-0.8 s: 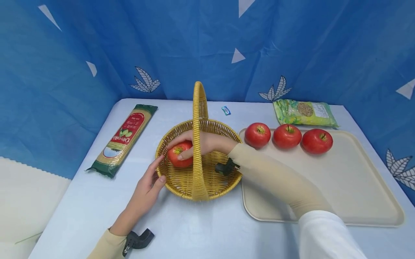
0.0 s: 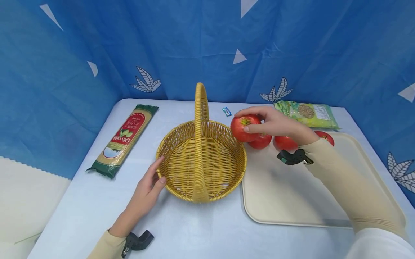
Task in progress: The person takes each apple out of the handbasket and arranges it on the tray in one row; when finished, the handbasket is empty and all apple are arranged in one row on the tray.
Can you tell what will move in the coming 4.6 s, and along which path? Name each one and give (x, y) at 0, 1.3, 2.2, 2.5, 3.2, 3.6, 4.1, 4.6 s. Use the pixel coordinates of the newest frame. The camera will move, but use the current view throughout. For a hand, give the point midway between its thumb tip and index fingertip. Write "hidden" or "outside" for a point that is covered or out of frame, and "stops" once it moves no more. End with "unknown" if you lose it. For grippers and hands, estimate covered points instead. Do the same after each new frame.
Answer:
red apple: (246, 127) (357, 138) (347, 146) stops
right hand: (240, 123) (366, 124) (355, 134) (354, 134) (357, 132) stops

